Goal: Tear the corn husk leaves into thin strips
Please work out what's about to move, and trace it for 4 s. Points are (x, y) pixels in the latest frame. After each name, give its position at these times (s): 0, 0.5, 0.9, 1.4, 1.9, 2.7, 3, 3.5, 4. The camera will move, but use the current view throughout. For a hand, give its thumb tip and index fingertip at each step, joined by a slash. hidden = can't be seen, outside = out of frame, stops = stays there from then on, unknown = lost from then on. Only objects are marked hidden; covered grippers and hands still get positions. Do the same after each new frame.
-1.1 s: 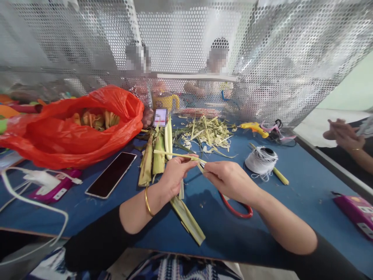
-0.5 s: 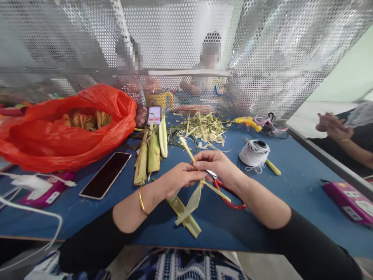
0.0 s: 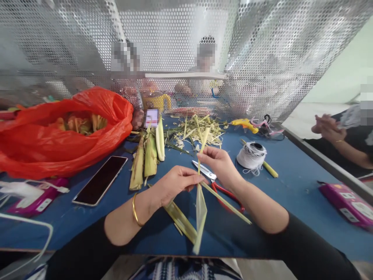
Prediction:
pale green corn husk leaf split into thin strips: (200, 183) (190, 167) (185, 157) (187, 158) (183, 156) (184, 159) (191, 165) (198, 175) (191, 172)
left hand: (206, 177)/(208, 184) (197, 165)/(192, 172) (192, 158)/(190, 160) (197, 163)/(192, 160) (189, 159)/(188, 156) (188, 154)/(188, 159) (198, 164)/(193, 171) (209, 180)/(201, 187) (199, 168)/(195, 174)
right hand: (196, 154)/(202, 160) (202, 162)/(202, 168) (195, 163)/(192, 163) (188, 174)/(189, 180) (189, 169)/(188, 165) (191, 164)/(197, 177) (199, 155)/(199, 159) (192, 161)/(197, 166) (201, 165)/(201, 172)

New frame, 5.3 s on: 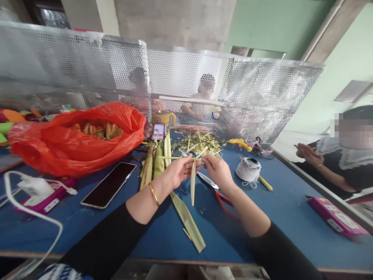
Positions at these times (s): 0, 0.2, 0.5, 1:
left hand: (194, 157)/(198, 162) (197, 162)/(198, 163) (193, 158)/(195, 158) (198, 164)/(202, 157)

